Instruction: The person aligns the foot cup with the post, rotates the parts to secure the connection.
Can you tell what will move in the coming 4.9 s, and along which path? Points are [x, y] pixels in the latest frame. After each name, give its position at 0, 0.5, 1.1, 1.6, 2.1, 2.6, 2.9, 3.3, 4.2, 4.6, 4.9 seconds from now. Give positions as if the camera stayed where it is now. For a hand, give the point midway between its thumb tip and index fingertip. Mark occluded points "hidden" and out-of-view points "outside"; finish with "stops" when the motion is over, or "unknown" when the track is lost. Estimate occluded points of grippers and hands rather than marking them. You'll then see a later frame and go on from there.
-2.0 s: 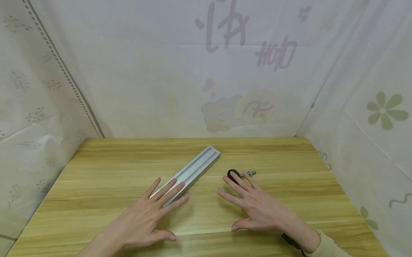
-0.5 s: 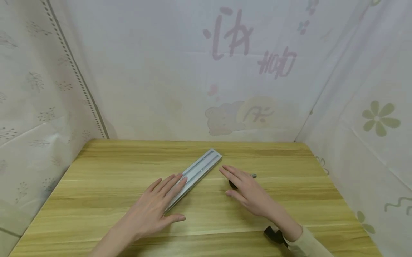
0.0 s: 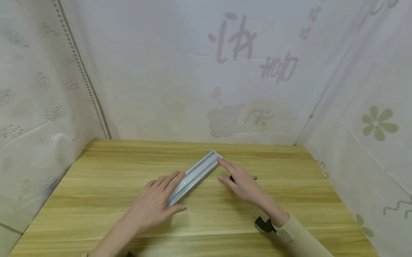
silver aluminum profile post: [189, 181] [189, 181] [189, 181] [189, 181] [189, 181] [189, 180] [191, 177] [193, 171] [202, 161] [207, 156] [210, 152]
left hand: [180, 190] [176, 188] [171, 189] [170, 196] [168, 197] [168, 198] [170, 194] [172, 190] [183, 183] [189, 180] [194, 176]
right hand: [214, 169] [212, 157] [210, 157] [207, 164] [207, 164] [208, 162] [209, 156] [212, 147] [220, 128] [225, 120] [226, 115]

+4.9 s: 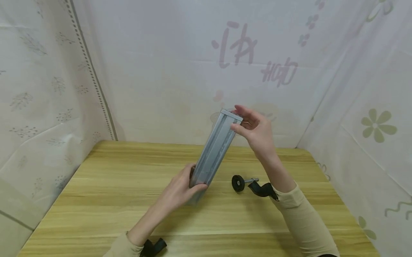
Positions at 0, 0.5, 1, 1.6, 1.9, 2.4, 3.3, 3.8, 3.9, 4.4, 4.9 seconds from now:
left hand: [197, 176] [202, 177] [204, 174] [205, 172] [205, 171] [205, 172] [206, 163] [206, 152] [206, 150] [208, 144] [207, 142]
right hand: [228, 116] [222, 116] [214, 125] [216, 125] [218, 125] [218, 125] [231, 126] [241, 133] [243, 134] [245, 144] [239, 153]

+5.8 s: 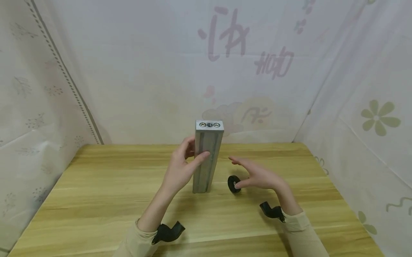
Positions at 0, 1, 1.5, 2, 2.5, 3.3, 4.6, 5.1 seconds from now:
black foot cup with threaded stem: [235, 183] [236, 185] [236, 185] [239, 178] [238, 161] [247, 136] [241, 86] [229, 79]
right hand: [227, 172] [226, 188] [227, 190] [229, 181] [229, 162] [239, 130] [237, 74] [225, 65]

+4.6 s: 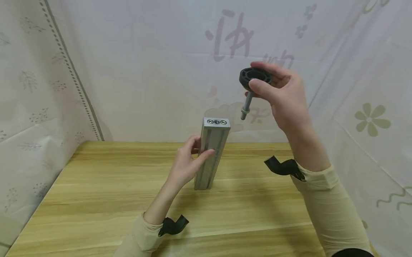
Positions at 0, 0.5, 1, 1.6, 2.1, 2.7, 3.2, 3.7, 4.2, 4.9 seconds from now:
black foot cup with threaded stem: [252, 85] [243, 78] [228, 80] [224, 87] [225, 88] [230, 89] [230, 90] stops
right hand: [247, 74] [236, 65] [221, 69] [216, 76] [219, 76] [222, 77] [229, 76] [223, 78] stops

